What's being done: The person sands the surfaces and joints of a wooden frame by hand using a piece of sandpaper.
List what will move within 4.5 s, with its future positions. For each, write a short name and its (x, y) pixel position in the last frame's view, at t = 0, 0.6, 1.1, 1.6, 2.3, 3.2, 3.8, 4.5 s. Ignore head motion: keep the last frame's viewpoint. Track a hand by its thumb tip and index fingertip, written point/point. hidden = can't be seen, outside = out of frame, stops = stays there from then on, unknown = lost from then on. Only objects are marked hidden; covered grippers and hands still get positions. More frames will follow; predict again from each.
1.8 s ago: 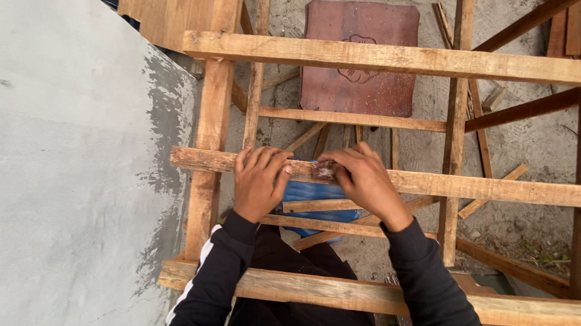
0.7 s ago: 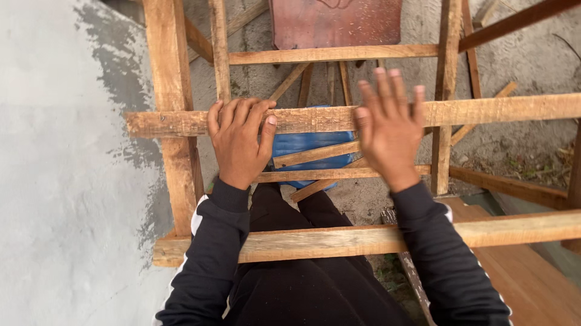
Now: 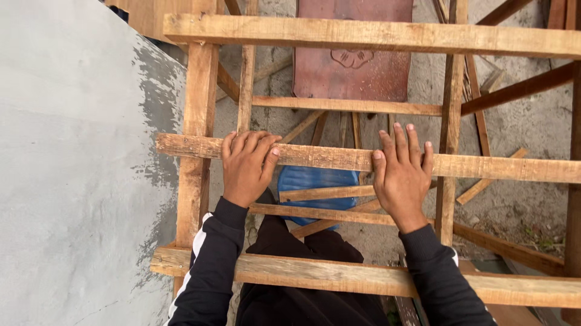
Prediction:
small worn piece of brown sandpaper: (375, 162) hidden hidden (267, 144) (218, 139) (212, 150) (180, 155) (356, 163)
left hand: (277, 149)/(278, 138) (216, 140)/(216, 121) (188, 144)/(197, 125) (122, 146)/(151, 119) (109, 144)/(145, 116) (172, 144)/(178, 113) (142, 153)/(156, 112) (251, 149)/(250, 123)
right hand: (378, 155)/(384, 135) (336, 148)/(345, 124) (273, 145)/(281, 121) (211, 136)/(220, 108) (161, 129)/(170, 101) (211, 147)/(204, 120) (178, 154)/(171, 124) (359, 161)/(361, 131)

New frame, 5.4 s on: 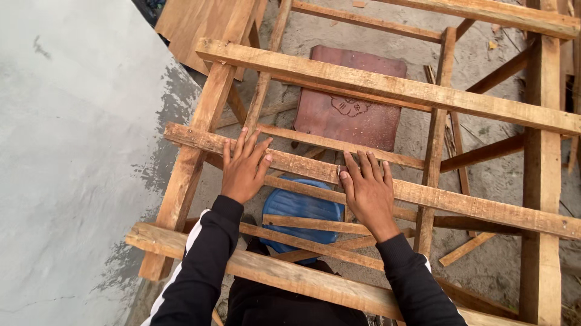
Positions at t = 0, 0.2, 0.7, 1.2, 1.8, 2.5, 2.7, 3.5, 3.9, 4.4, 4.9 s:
small worn piece of brown sandpaper: (342, 176) (333, 174) (302, 166) (271, 158) (304, 166) (341, 174) hidden hidden hidden hidden (403, 185)
left hand: (271, 156)/(271, 140) (257, 151)/(255, 125) (234, 138)/(238, 125) (236, 138)/(243, 129) (249, 147)/(250, 131) (284, 173)/(282, 146) (278, 173)/(276, 146) (217, 152)/(216, 128) (185, 140)/(186, 119) (219, 154)/(223, 131) (257, 155)/(255, 133)
right hand: (346, 173)/(349, 152) (334, 171)/(339, 149) (239, 142)/(245, 124) (272, 158)/(277, 137) (310, 166)/(316, 146) (342, 175)/(346, 153) (309, 166)/(315, 144) (251, 149)/(257, 128) (196, 143)/(201, 122) (261, 146)/(274, 126) (405, 177)/(408, 162)

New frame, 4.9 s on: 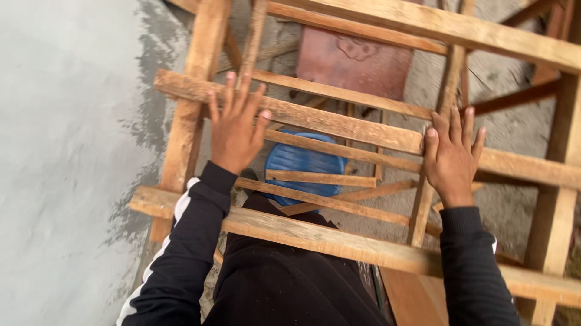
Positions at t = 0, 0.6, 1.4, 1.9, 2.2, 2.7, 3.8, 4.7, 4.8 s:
small worn piece of brown sandpaper: (426, 140) (360, 127) (271, 109) (380, 130) (419, 140) (432, 145) (523, 158) (517, 162) (542, 163)
left hand: (266, 111)/(261, 84) (202, 108)/(183, 75) (246, 108)/(240, 75) (360, 115)/(349, 91) (384, 117)/(371, 105) (383, 114)/(371, 108) (443, 133)/(430, 134) (432, 139)/(426, 116) (422, 142)/(416, 115)
right hand: (431, 132)/(433, 114) (209, 94)/(218, 68) (273, 104)/(281, 84) (387, 127)/(390, 107) (425, 137)/(426, 122) (440, 142)/(435, 126) (542, 151)/(538, 139) (526, 160)/(523, 138) (549, 158)/(546, 138)

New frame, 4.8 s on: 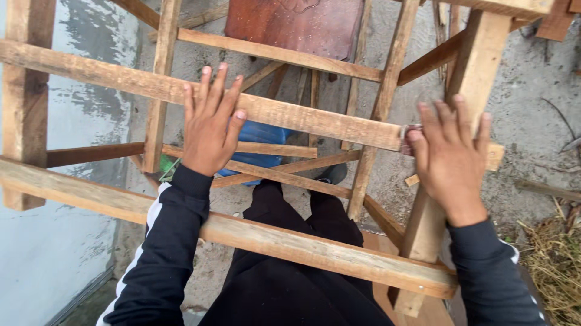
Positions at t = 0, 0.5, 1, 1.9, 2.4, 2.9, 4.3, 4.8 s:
small worn piece of brown sandpaper: (409, 138) (368, 134) (311, 120) (200, 91) (95, 66) hidden hidden hidden
left hand: (243, 109)/(242, 76) (193, 104)/(186, 63) (188, 106)/(182, 68) (100, 88)/(99, 52) (17, 67)/(31, 35) outside (12, 47)/(34, 22) outside/(3, 15)
right hand: (411, 131)/(419, 105) (369, 126)/(381, 94) (312, 111)/(325, 78) (200, 85)/(212, 56) (94, 58)/(111, 30) outside (109, 67)/(117, 35) (39, 43)/(54, 14)

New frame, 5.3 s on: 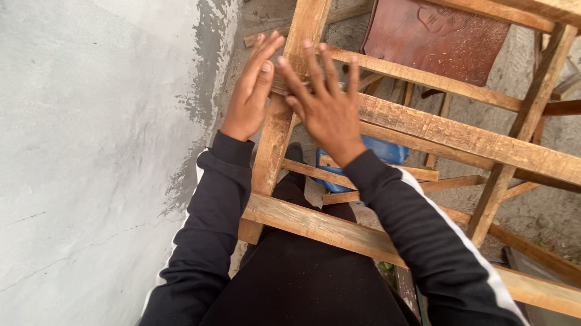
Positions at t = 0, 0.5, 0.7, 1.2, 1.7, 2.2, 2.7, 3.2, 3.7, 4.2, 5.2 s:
small worn piece of brown sandpaper: hidden hidden hidden hidden hidden hidden hidden hidden (577, 179) outside outside
left hand: (268, 66)/(281, 41) (263, 73)/(277, 47) (279, 79)/(287, 51) (240, 71)/(258, 43) (260, 74)/(270, 50) (312, 88)/(319, 59) (423, 106)/(421, 81) (454, 112)/(443, 90) (475, 124)/(472, 103) (544, 154)/(532, 120) outside
right hand: (286, 99)/(285, 60) (292, 106)/(294, 65) (348, 123)/(356, 84) (278, 100)/(271, 64) (285, 101)/(279, 62) (344, 122)/(349, 86) (435, 149)/(455, 114) (511, 172)/(545, 137) (541, 180)/(575, 137) outside outside

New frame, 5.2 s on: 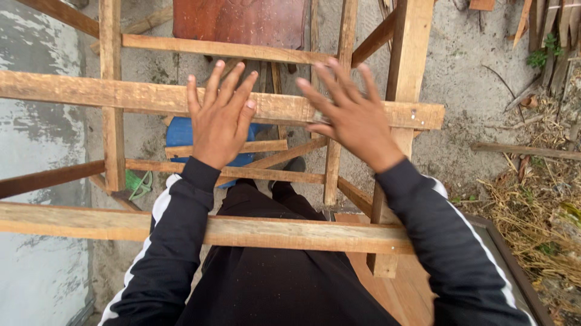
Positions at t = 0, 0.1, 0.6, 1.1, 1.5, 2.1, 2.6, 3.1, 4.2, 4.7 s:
small worn piece of brown sandpaper: (358, 117) (362, 117) (339, 105) (328, 102) (278, 99) (198, 95) (189, 96) (142, 94) (186, 94) (314, 111)
left hand: (251, 103)/(253, 76) (251, 104)/(254, 79) (232, 106)/(234, 78) (143, 99)/(143, 65) (140, 99)/(131, 61) (85, 92)/(82, 57) (86, 87)/(92, 57) (90, 118)/(72, 76) (168, 115)/(166, 75) (258, 111)/(257, 76)
right hand: (303, 133)/(302, 80) (340, 136)/(342, 84) (320, 102)/(350, 84) (323, 87)/(337, 106) (172, 77)/(204, 105) (191, 103)/(190, 72) (183, 108)/(182, 76) (145, 105)/(140, 72) (191, 106)/(195, 83) (309, 128)/(317, 94)

